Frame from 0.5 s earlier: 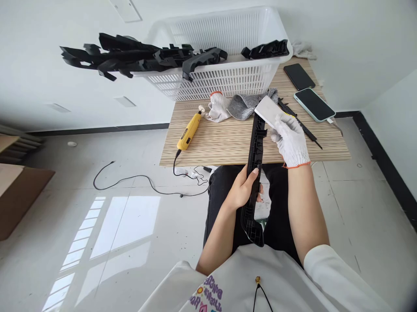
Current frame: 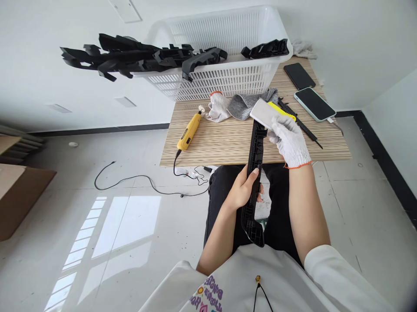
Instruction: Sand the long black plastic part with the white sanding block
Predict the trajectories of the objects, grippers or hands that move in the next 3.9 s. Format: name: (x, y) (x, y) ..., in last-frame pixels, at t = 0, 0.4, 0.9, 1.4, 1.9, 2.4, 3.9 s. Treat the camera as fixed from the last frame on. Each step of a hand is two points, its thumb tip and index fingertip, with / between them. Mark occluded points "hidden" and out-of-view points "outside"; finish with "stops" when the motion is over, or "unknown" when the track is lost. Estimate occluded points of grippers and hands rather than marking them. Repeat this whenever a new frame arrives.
long black plastic part: (255, 169) (255, 169) (254, 168) (254, 169) (254, 169) (254, 167) (242, 128)
white sanding block: (267, 116) (270, 113) (273, 112) (269, 115) (275, 112) (279, 113) (281, 147)
left hand: (259, 167)/(259, 172) (258, 167)/(259, 172) (258, 167)/(258, 172) (258, 167)/(257, 173) (259, 167)/(259, 172) (258, 167)/(258, 172) (235, 164)/(252, 163)
right hand: (271, 121)/(276, 122) (273, 121)/(277, 121) (271, 122)/(280, 111) (279, 112)/(282, 126) (281, 110)/(283, 124) (294, 114)/(293, 116) (287, 136)/(292, 144)

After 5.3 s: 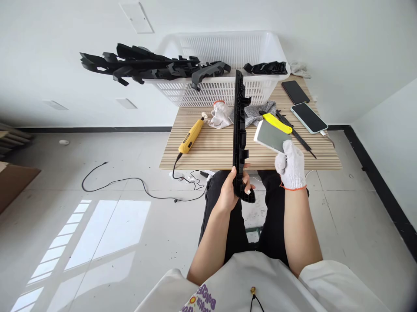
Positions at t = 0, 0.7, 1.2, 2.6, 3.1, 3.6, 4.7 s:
long black plastic part: (240, 139) (238, 138) (237, 138) (242, 152) (248, 147) (261, 130) (247, 138)
white sanding block: (273, 138) (270, 136) (265, 146) (269, 159) (277, 157) (282, 160) (288, 133)
left hand: (236, 165)/(250, 165) (234, 164)/(249, 165) (234, 164)/(249, 164) (249, 205)/(255, 171) (255, 193)/(259, 183) (256, 205)/(265, 180) (257, 214)/(257, 177)
right hand: (285, 138)/(286, 158) (278, 138)/(278, 151) (274, 144)/(278, 161) (277, 153)/(283, 166) (291, 150)/(294, 171) (293, 153)/(296, 172) (298, 139)/(297, 143)

